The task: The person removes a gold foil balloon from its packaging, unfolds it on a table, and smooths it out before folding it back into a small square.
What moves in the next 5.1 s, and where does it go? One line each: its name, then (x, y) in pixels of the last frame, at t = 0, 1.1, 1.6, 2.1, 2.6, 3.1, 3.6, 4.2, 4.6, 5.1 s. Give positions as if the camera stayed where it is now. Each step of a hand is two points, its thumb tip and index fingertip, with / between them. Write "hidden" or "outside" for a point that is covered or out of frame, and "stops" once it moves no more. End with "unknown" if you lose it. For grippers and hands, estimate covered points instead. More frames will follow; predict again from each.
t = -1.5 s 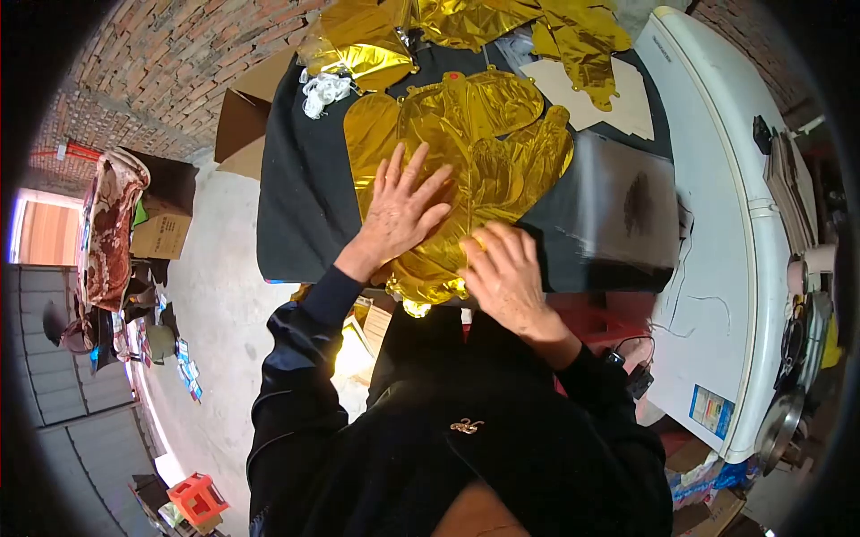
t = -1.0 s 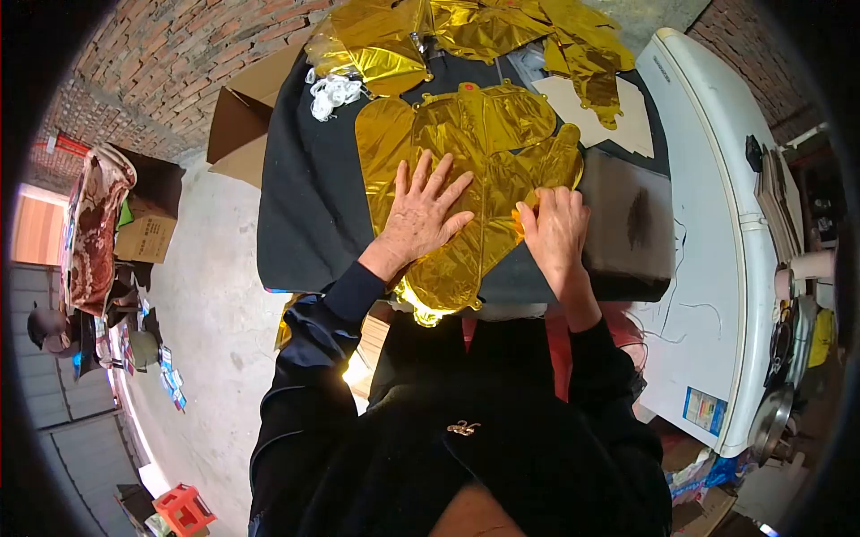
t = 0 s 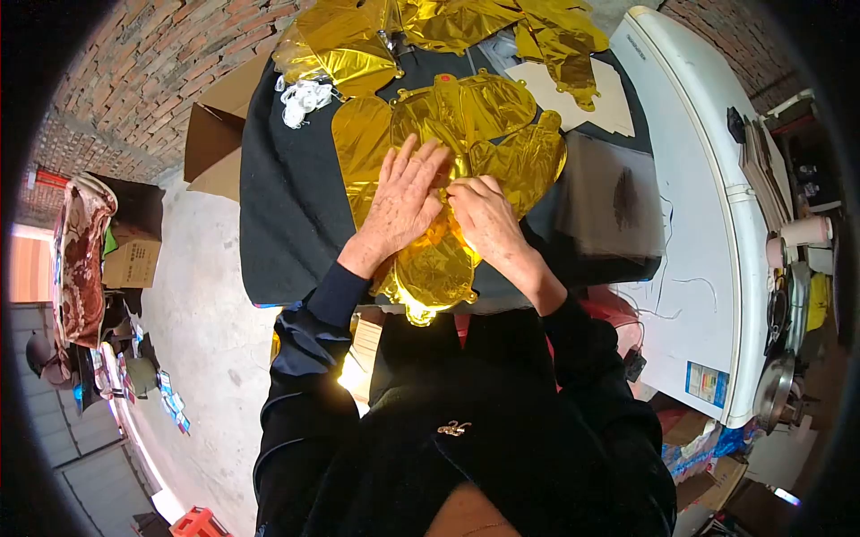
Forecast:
gold foil balloon: (446, 185) (444, 186) (446, 190) (442, 178) (443, 179) (445, 176) (442, 175) (435, 181) (431, 185) (416, 201)
left hand: (435, 195)/(442, 151) (437, 200)/(444, 176) (446, 199)/(447, 164) (420, 162)/(407, 125) (451, 176)/(450, 135) (460, 184)/(456, 144) (464, 179)/(457, 138) (457, 182)/(453, 142) (449, 186)/(446, 145) (390, 319)/(387, 293)
right hand: (452, 200)/(451, 190) (461, 162)/(472, 179) (473, 170)/(480, 180) (474, 157)/(480, 167) (469, 157)/(479, 168) (483, 130)/(490, 124) (459, 132)/(455, 110) (426, 96)/(421, 82) (419, 94)/(418, 87) (419, 90)/(417, 80)

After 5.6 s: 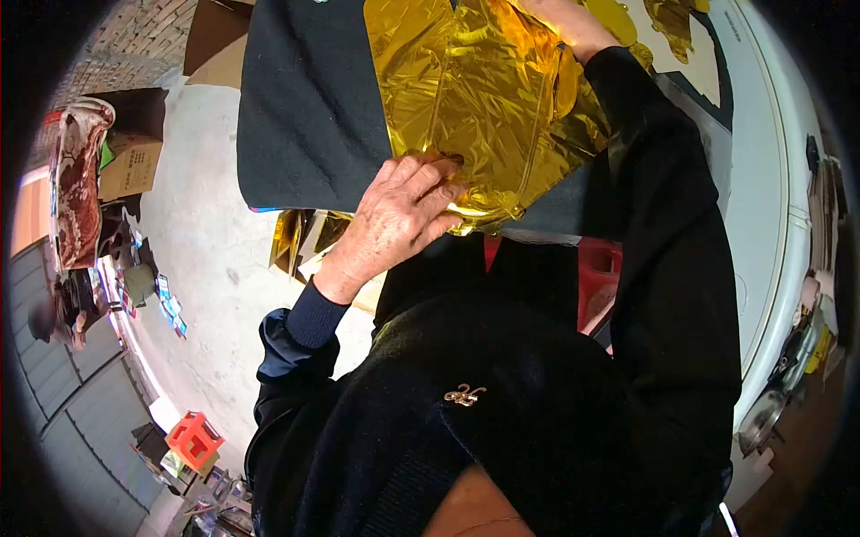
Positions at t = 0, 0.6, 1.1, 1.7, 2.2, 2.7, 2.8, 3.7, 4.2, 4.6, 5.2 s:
gold foil balloon: (481, 91) (480, 92) (491, 92) (498, 82) (488, 87) (494, 89) (502, 87) (503, 87) (506, 90) (510, 98) (503, 95)
left hand: (455, 223)/(464, 186) (446, 199)/(457, 178) (445, 201)/(454, 188) (446, 215)/(456, 198) (450, 166)/(448, 156) (449, 165)/(446, 152) (449, 167)/(447, 154) (454, 174)/(454, 162) (447, 223)/(459, 196) (475, 113)/(469, 55) (443, 41)/(432, 4)
right hand: outside outside outside outside outside (463, 257)/(454, 222) (464, 239)/(454, 210) (450, 256)/(447, 251) (490, 275)/(490, 255) (594, 181)/(618, 154) (582, 170)/(602, 142)

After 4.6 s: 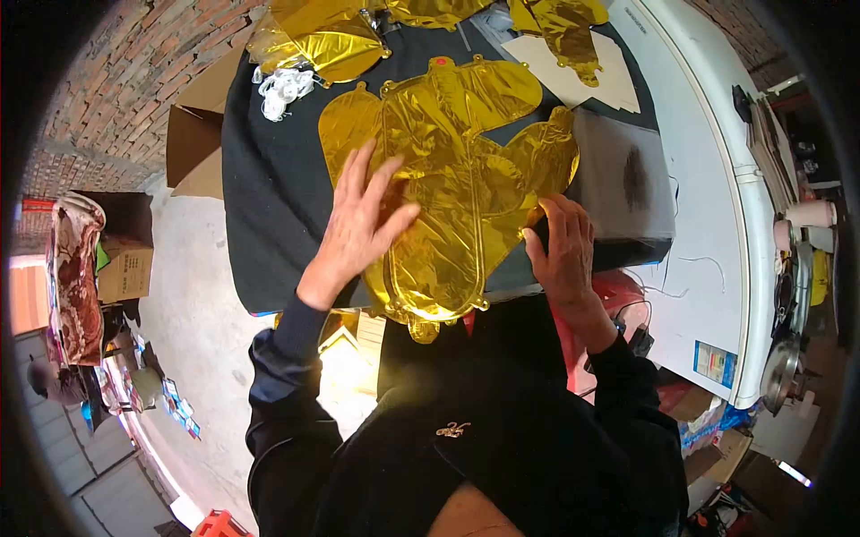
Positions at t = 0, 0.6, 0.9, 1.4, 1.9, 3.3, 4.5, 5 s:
left hand: (414, 208)/(399, 158) (381, 144)/(366, 111) (367, 170)/(345, 135) (379, 178)/(354, 144) (379, 181)/(353, 148) (450, 176)/(439, 136) (450, 177)/(439, 137) (449, 176)/(434, 132)
right hand: (532, 232)/(545, 202) (521, 226)/(529, 196) (518, 222)/(523, 192) (492, 219)/(497, 183) (456, 221)/(462, 180) (494, 71)/(498, 54) (466, 97)/(462, 94) (454, 111)/(446, 100)

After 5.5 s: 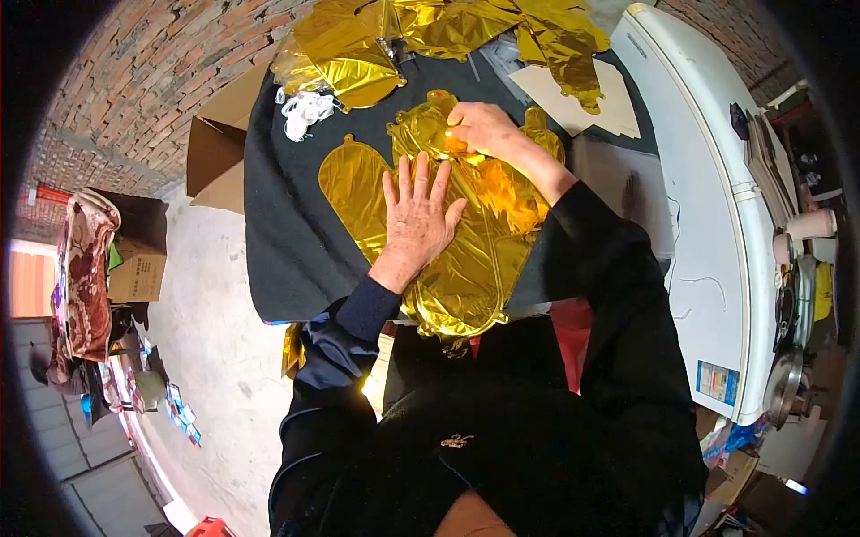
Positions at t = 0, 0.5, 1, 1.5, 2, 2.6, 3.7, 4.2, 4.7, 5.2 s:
left hand: (460, 202)/(444, 162) (461, 201)/(438, 161) (461, 202)/(436, 161) (464, 148)/(455, 110) (451, 138)/(455, 122) (457, 154)/(456, 124) (458, 153)/(456, 122) unknown
right hand: (450, 135)/(450, 121) (461, 151)/(463, 146) (449, 165)/(444, 151) (451, 165)/(450, 156) (460, 180)/(452, 170) (509, 218)/(520, 197) (526, 235)/(537, 225) (529, 207)/(534, 203) (498, 210)/(495, 198) (479, 234)/(469, 216)

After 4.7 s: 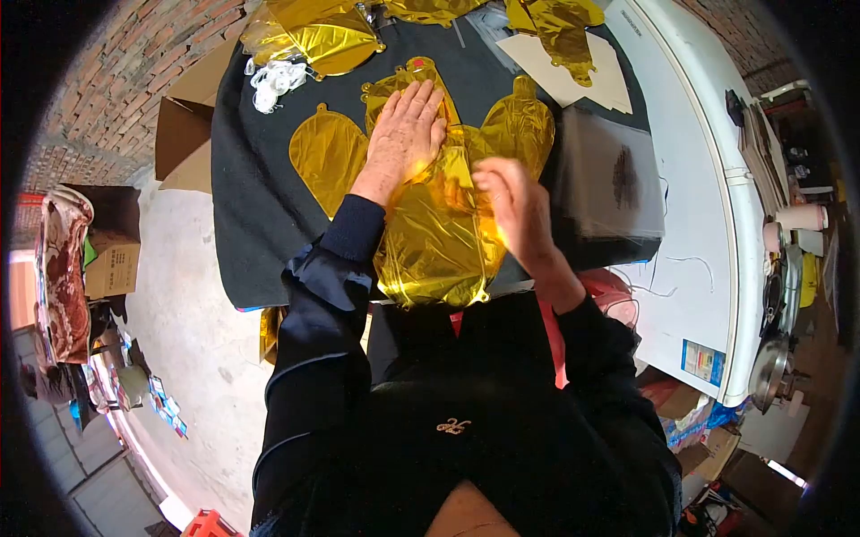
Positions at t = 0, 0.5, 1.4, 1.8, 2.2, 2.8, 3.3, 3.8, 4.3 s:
left hand: (440, 121)/(437, 89) (441, 122)/(438, 89) (465, 150)/(443, 88) (467, 152)/(441, 89) (468, 150)/(443, 89) (472, 149)/(448, 86) (482, 152)/(459, 87) unknown
right hand: (485, 181)/(481, 168) (463, 207)/(452, 187) (468, 240)/(462, 218) (496, 182)/(492, 174) (481, 111)/(482, 104) (433, 74)/(457, 80) (446, 71)/(454, 72) (484, 76)/(502, 71) (527, 108)/(542, 104)

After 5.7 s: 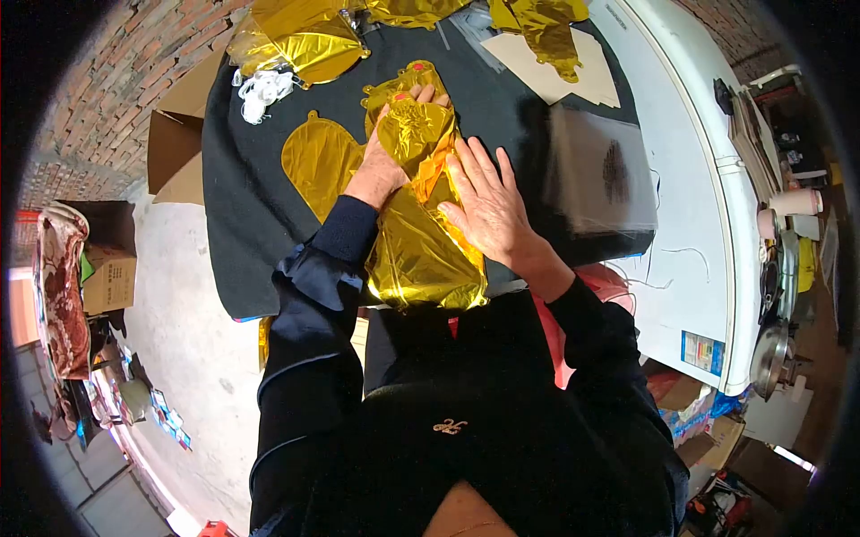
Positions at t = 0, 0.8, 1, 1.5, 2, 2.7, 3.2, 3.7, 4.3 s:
left hand: (442, 144)/(446, 100) (438, 140)/(442, 103) (439, 125)/(435, 88) (414, 112)/(395, 106) (396, 128)/(379, 116) (435, 144)/(436, 111) (436, 147)/(437, 111) (435, 148)/(438, 112) (391, 141)/(372, 104)
right hand: (442, 209)/(454, 156) (423, 204)/(441, 149) (420, 203)/(439, 153) (420, 202)/(441, 153) (418, 205)/(422, 150) (420, 208)/(422, 164) (460, 271)/(444, 226) (447, 236)/(450, 173) (392, 152)/(402, 108)

